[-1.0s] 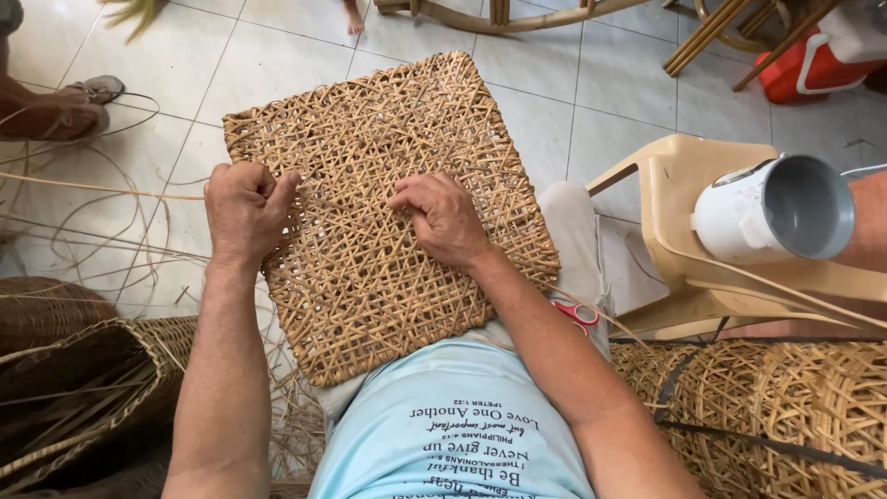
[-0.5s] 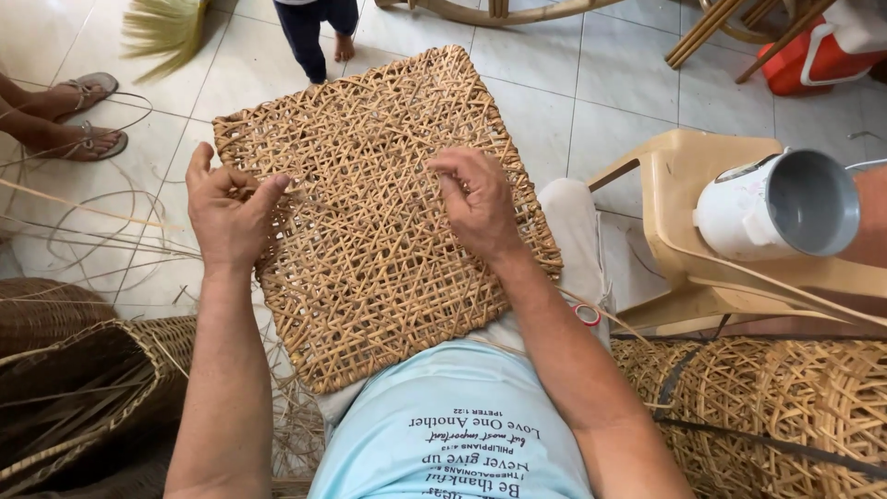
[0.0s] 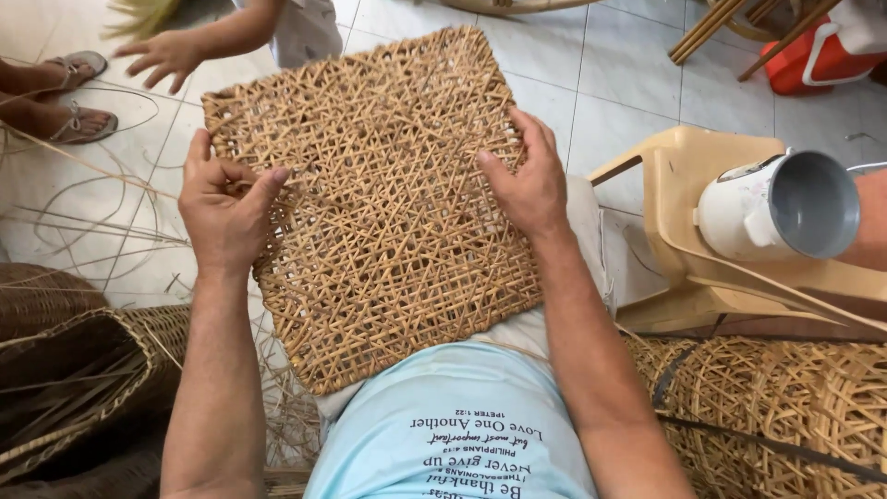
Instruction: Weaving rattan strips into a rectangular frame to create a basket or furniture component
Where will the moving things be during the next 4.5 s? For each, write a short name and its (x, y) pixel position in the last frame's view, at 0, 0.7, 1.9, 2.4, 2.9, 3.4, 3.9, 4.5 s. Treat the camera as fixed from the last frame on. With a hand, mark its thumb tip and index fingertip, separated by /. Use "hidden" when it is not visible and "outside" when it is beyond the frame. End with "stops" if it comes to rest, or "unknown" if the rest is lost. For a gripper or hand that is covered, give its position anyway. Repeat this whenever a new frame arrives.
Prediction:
square woven rattan panel: (377, 205) (391, 172) (383, 180) (388, 190) (386, 219) stops
long thin rattan strip: (263, 194) (254, 216) hidden hidden hidden (246, 196) (264, 183) (266, 172)
left hand: (282, 167)/(259, 182) (294, 216)/(257, 226) (368, 250)/(367, 229) (376, 245)/(371, 226) (310, 208)/(275, 155) (273, 172)/(213, 145) (262, 170)/(227, 198) (255, 154)/(233, 177)
right hand: (482, 161)/(513, 112) (544, 159)/(586, 111) (517, 150)/(548, 102) (511, 150)/(525, 112) (449, 193)/(443, 173) (421, 240)/(412, 227) (410, 236)/(412, 230) (405, 256)/(405, 237)

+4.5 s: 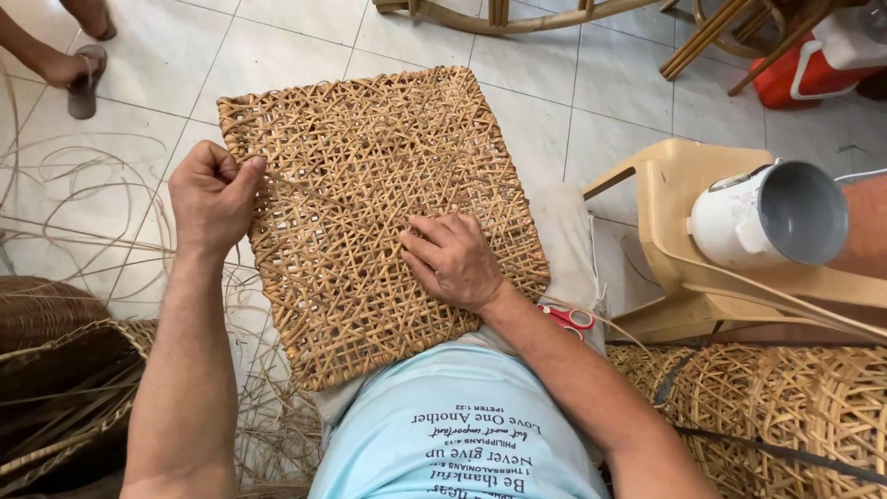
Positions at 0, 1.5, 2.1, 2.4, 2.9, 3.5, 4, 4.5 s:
long thin rattan strip: (266, 175) (260, 171) (261, 170) (260, 168) (261, 171) (257, 179) (259, 197) (254, 192)
left hand: (255, 158)/(234, 180) (246, 151)/(222, 174) (251, 153)/(225, 175) (252, 153)/(233, 174) (250, 157)/(232, 177) (240, 153)/(228, 174) (227, 170)/(221, 191) (225, 166)/(219, 191)
right hand: (401, 256)/(401, 238) (408, 248)/(398, 234) (409, 238)/(406, 239) (407, 237)/(402, 238) (415, 252)/(403, 243) stops

